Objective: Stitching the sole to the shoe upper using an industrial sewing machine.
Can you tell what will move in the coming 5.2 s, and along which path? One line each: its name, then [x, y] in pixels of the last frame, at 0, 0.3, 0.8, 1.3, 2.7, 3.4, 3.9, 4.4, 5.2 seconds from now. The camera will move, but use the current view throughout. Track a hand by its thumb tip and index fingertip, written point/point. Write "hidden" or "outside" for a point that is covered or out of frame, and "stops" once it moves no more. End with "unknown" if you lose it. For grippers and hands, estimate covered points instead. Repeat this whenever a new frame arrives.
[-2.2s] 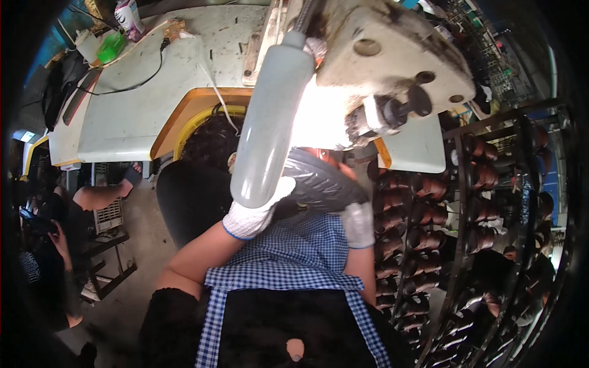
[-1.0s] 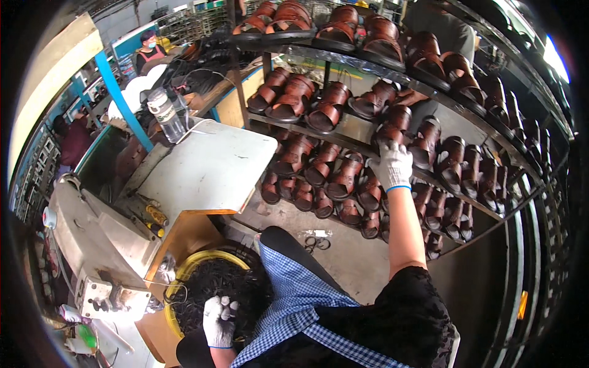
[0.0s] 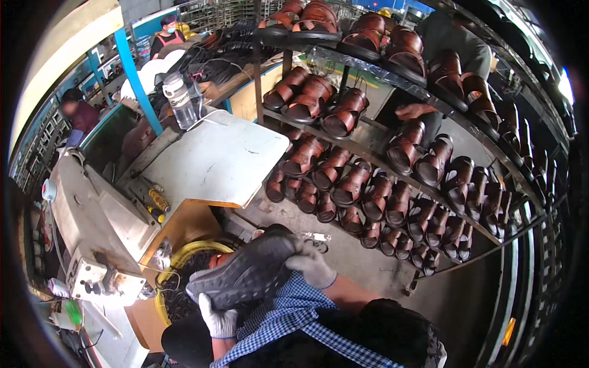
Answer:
brown leather sandal with black sole: [247, 271] [218, 294] [216, 262] [204, 283] [191, 298] [168, 307] [193, 286] [188, 296] [177, 306]
left hand: [198, 296]/[210, 275] [178, 339]/[187, 302] [198, 316]/[184, 272] [172, 334]/[162, 295] [171, 314]/[170, 302] [162, 312]/[153, 299] [164, 321]/[163, 309] [150, 327]/[152, 313] [169, 325]/[153, 308]
right hand: [286, 268]/[277, 248] [255, 296]/[234, 270] [258, 242]/[241, 220] [237, 279]/[218, 243] [203, 304]/[197, 281] [185, 291]/[179, 279] [217, 238]/[190, 229] [200, 289]/[185, 266] [191, 313]/[174, 293]

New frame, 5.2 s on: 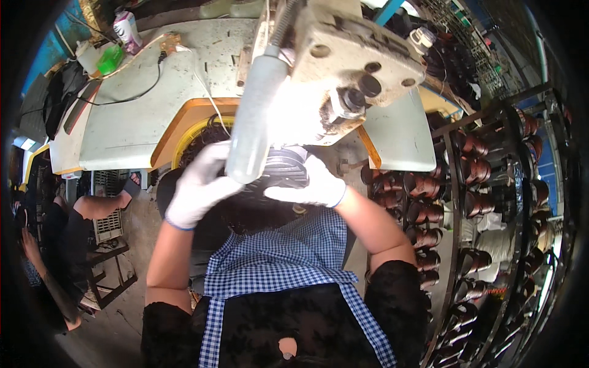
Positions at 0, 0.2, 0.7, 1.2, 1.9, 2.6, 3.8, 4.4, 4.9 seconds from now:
brown leather sandal with black sole: [274, 179] [280, 169] [320, 178] [415, 225] [477, 229] stops
brown leather sandal with black sole: [479, 202] [479, 202] [479, 202] [479, 202] [478, 203] [298, 200] [262, 181] [266, 195] [284, 199]
left hand: [238, 183]/[232, 147] [284, 186]/[276, 146] [272, 179]/[273, 152] [253, 195]/[255, 184] [257, 188]/[256, 181] [217, 198]/[256, 166] [178, 203]/[196, 163] [246, 175]/[255, 156] [255, 176]/[257, 160]
right hand: [271, 196]/[268, 159] [288, 192]/[289, 154] [379, 186]/[372, 168] [433, 264]/[448, 254] [455, 204]/[465, 201] [346, 231]/[329, 202] [284, 204]/[285, 164] [275, 199]/[254, 167] [293, 193]/[306, 164]

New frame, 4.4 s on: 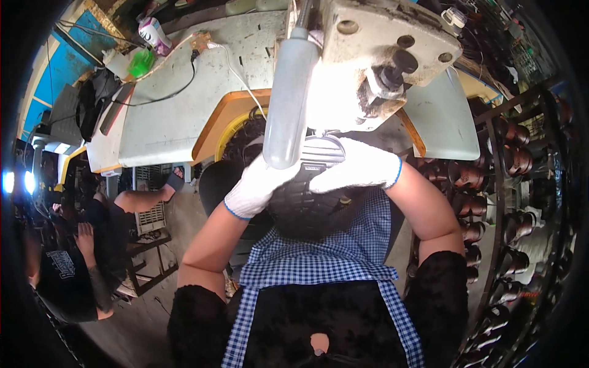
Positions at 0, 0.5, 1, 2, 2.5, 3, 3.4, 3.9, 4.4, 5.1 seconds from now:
brown leather sandal with black sole: [308, 184] [327, 188] [329, 162] [297, 164] [331, 159] [361, 167] [460, 196] [527, 195] [520, 195] [520, 195]
brown leather sandal with black sole: [516, 160] [516, 160] [516, 160] [516, 160] [516, 160] [516, 160] [516, 160] [516, 160] [486, 173] [380, 176]
left hand: [289, 164]/[298, 145] [298, 166]/[299, 149] [297, 151]/[295, 129] [209, 147]/[217, 131] [322, 178]/[314, 137] [309, 171]/[312, 149] [299, 190]/[302, 178] [303, 185]/[304, 176] [328, 183]/[340, 176] [340, 206]/[361, 153]
right hand: [318, 188]/[296, 156] [336, 181]/[349, 152] [348, 151]/[357, 125] [298, 192]/[296, 159] [332, 180]/[332, 142] [412, 180]/[406, 164] [479, 236]/[483, 221] [496, 180]/[508, 178] [474, 196]/[484, 190] [412, 205]/[416, 170]

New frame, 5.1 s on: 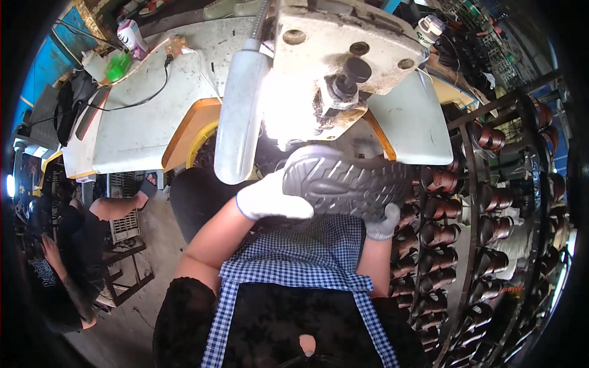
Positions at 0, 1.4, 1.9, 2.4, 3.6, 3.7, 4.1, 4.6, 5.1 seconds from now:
brown leather sandal with black sole: [348, 184] [272, 190] [292, 181] [263, 162] [264, 174] [273, 179] [296, 163] [326, 179] [509, 171]
left hand: [306, 215]/[328, 161] [203, 198]/[220, 162] [261, 174]/[263, 156] [271, 171]/[271, 147] [174, 168]/[189, 151] [187, 167]/[199, 148] [296, 180]/[282, 141] [247, 173]/[268, 155] [273, 189]/[274, 184]
right hand: [383, 211]/[386, 176] [295, 213]/[275, 182] [304, 194]/[316, 171] [307, 169]/[300, 142] [261, 198]/[262, 162] [270, 197]/[271, 158] [311, 181]/[318, 140] [391, 185]/[395, 162] [489, 174]/[504, 172]

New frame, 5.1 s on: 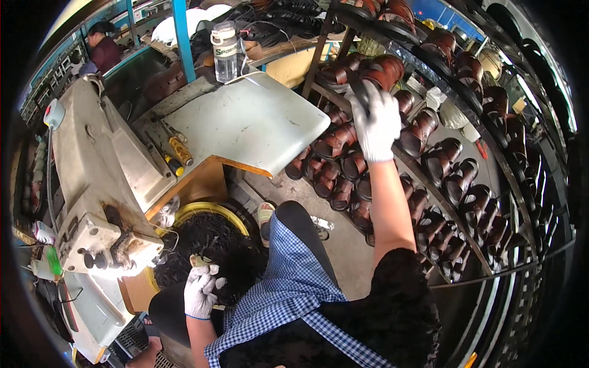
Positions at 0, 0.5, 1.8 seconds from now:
brown leather sandal with black sole: [341, 70] [345, 69] [238, 234]
left hand: [205, 276]/[203, 272] [212, 279]/[206, 270] [212, 289]/[201, 238]
right hand: [358, 106]/[369, 90] [322, 92]/[328, 77] [294, 221]/[275, 197]

